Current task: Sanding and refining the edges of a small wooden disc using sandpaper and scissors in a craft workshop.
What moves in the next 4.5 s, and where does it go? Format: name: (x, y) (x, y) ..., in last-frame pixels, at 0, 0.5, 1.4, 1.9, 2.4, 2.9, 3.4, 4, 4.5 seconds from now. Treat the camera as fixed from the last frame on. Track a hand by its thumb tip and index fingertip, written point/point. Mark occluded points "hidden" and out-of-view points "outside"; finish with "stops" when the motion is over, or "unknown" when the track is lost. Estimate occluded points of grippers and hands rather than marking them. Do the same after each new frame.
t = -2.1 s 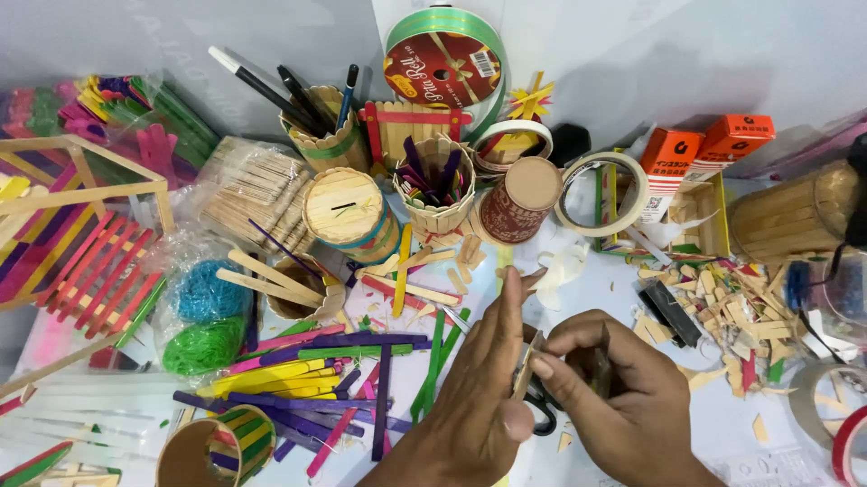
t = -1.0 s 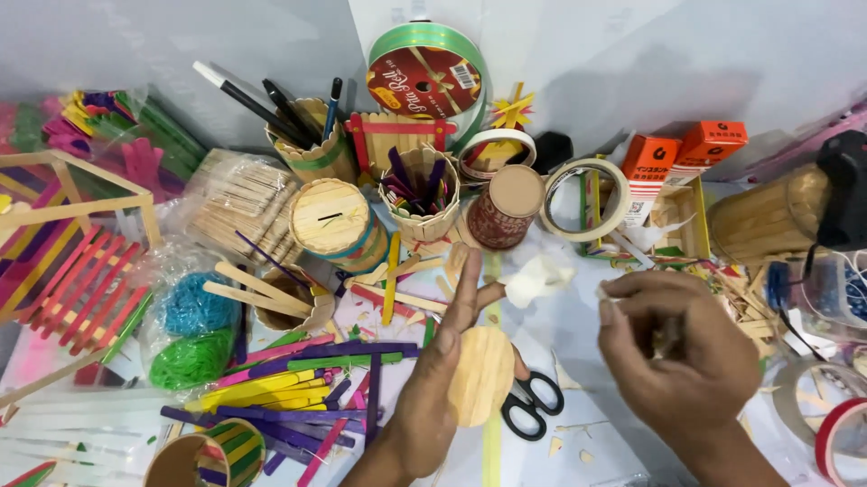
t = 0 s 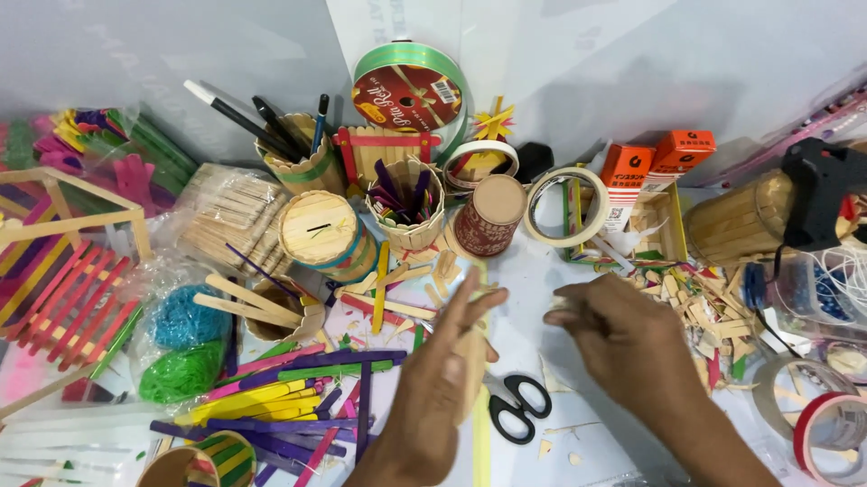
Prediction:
round wooden disc: (470, 368) (493, 403) (450, 372) (444, 341) (437, 328) (425, 330) (426, 343) stops
yellow and clear craft knife: hidden hidden hidden (686, 334) (701, 341) (704, 349) (612, 358) (500, 359) (502, 356)
crumpled white tissue: (559, 307) (537, 337) hidden hidden hidden hidden hidden hidden hidden
left hand: (452, 355)/(469, 268) (472, 351)/(532, 344) (419, 317)/(508, 318) (458, 331)/(463, 298) (444, 319)/(437, 283) (433, 313)/(428, 282) (432, 318)/(427, 295) stops
right hand: (552, 317)/(561, 309) (550, 336)/(552, 325) (622, 291)/(607, 320) (683, 321)/(667, 314) (697, 343)/(736, 376) (704, 353)/(706, 336) (609, 371)/(619, 343) (494, 374)/(512, 356) (496, 368)/(516, 355)

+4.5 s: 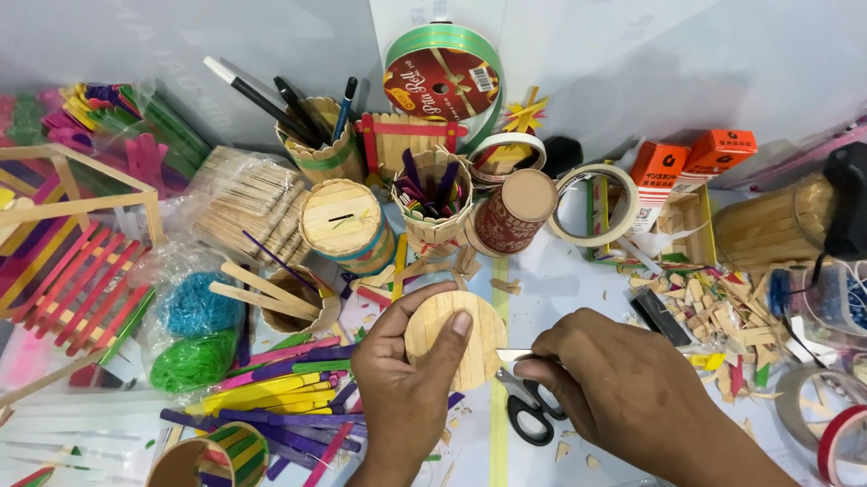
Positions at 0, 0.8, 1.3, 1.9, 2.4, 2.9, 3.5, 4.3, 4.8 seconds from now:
yellow and clear craft knife: (531, 357) (546, 347) (567, 323) (542, 346) (569, 337) (539, 355) (539, 346) (565, 352) (554, 352)
left hand: (464, 315)/(454, 289) (465, 316)/(458, 292) (467, 318)/(461, 297) (471, 319)/(467, 298) (474, 323)/(469, 295) (478, 325)/(474, 299) (473, 322)/(469, 301) (487, 331)/(481, 306) (466, 314)/(466, 289)
right hand: (525, 370)/(546, 357) (533, 362)/(549, 345) (558, 340)/(581, 321) (529, 358)/(549, 345) (553, 353)/(577, 338) (534, 370)/(547, 351) (534, 360)/(550, 344) (525, 343)/(526, 341) (520, 377)/(522, 321)

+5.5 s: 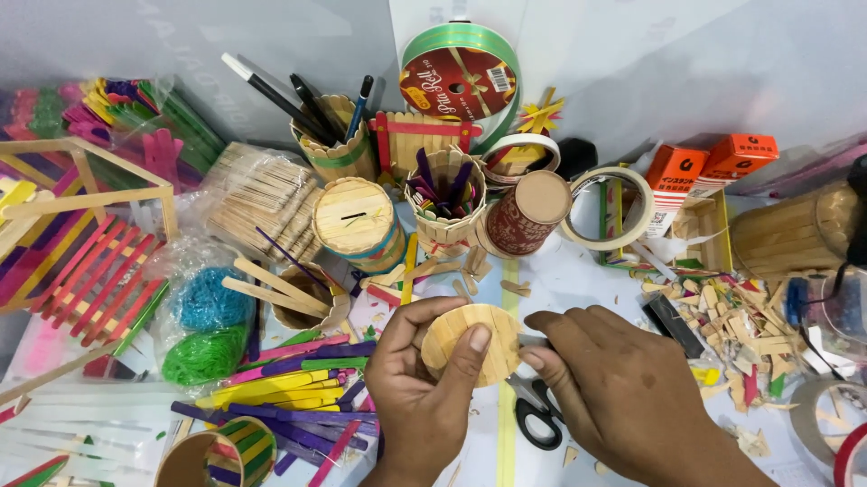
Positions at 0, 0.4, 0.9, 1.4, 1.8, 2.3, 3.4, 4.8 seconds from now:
round wooden disc: (471, 345) (484, 348) (488, 345) (486, 346) (494, 352) (502, 351) (449, 325) (407, 342)
yellow and clear craft knife: (534, 342) (536, 329) (532, 322) hidden hidden hidden hidden (676, 436)
folded black sandpaper: (673, 325) (673, 325) (673, 325) (673, 325) (673, 325) (673, 325) (673, 325) (714, 309)
left hand: (482, 332)/(463, 309) (482, 338)/(458, 326) (481, 334)/(458, 326) (480, 340)/(457, 331) (502, 349)/(476, 344) (516, 351)/(493, 338) (438, 297)/(441, 264) (389, 322)/(395, 275)
right hand: (531, 355)/(535, 328) (539, 341)/(533, 329) (536, 330)/(537, 317) (534, 338)/(548, 302) (536, 327)/(540, 316) (550, 321)/(558, 327) (639, 347)/(641, 355) (716, 330)/(722, 344)

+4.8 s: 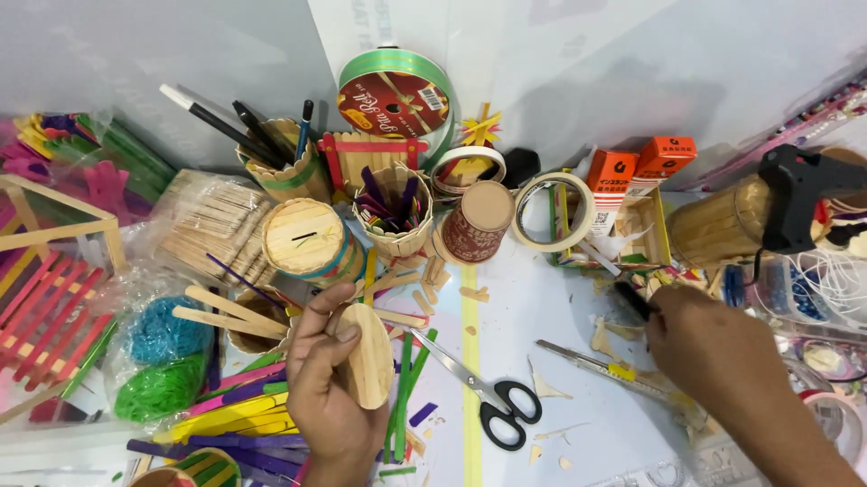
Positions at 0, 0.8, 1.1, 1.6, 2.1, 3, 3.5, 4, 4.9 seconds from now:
round wooden disc: (364, 356) (424, 344) (422, 349) (407, 357) (389, 349) stops
folded black sandpaper: (634, 300) (539, 324) (430, 368) (420, 395) (418, 398) (445, 390) (440, 397) (433, 397) (436, 385)
left hand: (345, 337)/(350, 291) (431, 326)/(424, 302) (420, 327)/(429, 285) (381, 325)/(422, 295) (334, 328)/(393, 293) (339, 327)/(397, 297) (333, 332)/(395, 299) stops
right hand: (663, 319)/(670, 332) (576, 326)/(567, 321) (495, 359)/(485, 347) (459, 390)/(456, 343) (445, 406)/(418, 376) (425, 374)/(446, 414) (446, 420)/(425, 384) (440, 415)/(417, 383) (456, 409)/(433, 368)

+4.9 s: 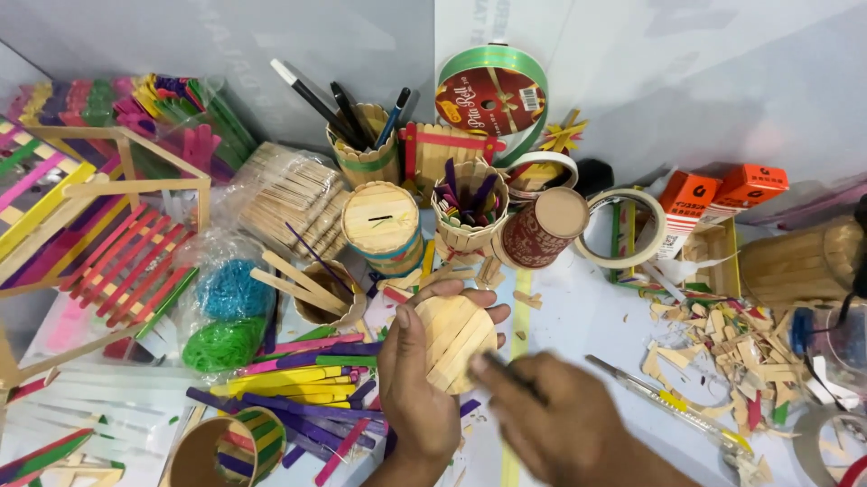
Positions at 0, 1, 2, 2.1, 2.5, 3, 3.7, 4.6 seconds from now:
round wooden disc: (452, 344) (455, 349) (440, 332) (438, 331) (447, 340) stops
yellow and clear craft knife: (668, 400) (668, 400) (608, 357) (612, 345) (558, 385) (521, 388) (529, 385) (532, 358)
folded black sandpaper: (515, 377) (518, 386) (540, 334) stops
left hand: (400, 315)/(459, 290) (402, 335)/(461, 295) (423, 303)/(457, 267) (420, 304)/(454, 270) (434, 318)/(462, 280) (438, 321)/(468, 286) stops
right hand: (508, 408)/(491, 364) (498, 394)/(512, 414) (627, 371)/(629, 376) (626, 362)/(625, 362) (538, 395)/(543, 396) (505, 399)/(513, 398) (507, 395)/(513, 392) (516, 357)/(503, 360)

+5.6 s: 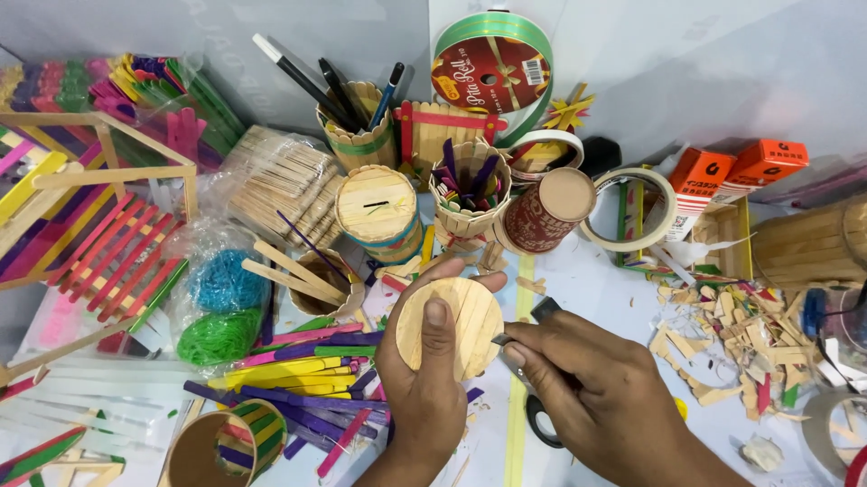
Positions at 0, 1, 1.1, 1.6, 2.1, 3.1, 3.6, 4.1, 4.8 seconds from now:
yellow and clear craft knife: (528, 352) (521, 355) (512, 362) (510, 373) (510, 375) (514, 362) (509, 369) (515, 382) (521, 368)
left hand: (435, 305)/(460, 264) (429, 302)/(457, 268) (425, 304)/(454, 266) (431, 307)/(460, 267) (429, 304)/(461, 269) (434, 306)/(465, 268) (433, 305)/(466, 270) (417, 306)/(468, 269) (416, 305)/(464, 268)
right hand: (512, 353)/(501, 330) (507, 360)/(496, 340) (499, 369)/(487, 351) (487, 377)/(484, 370) (488, 380)/(481, 372) (500, 364)/(493, 357) (493, 376)/(486, 368) (493, 389)/(487, 386) (514, 373)/(510, 383)

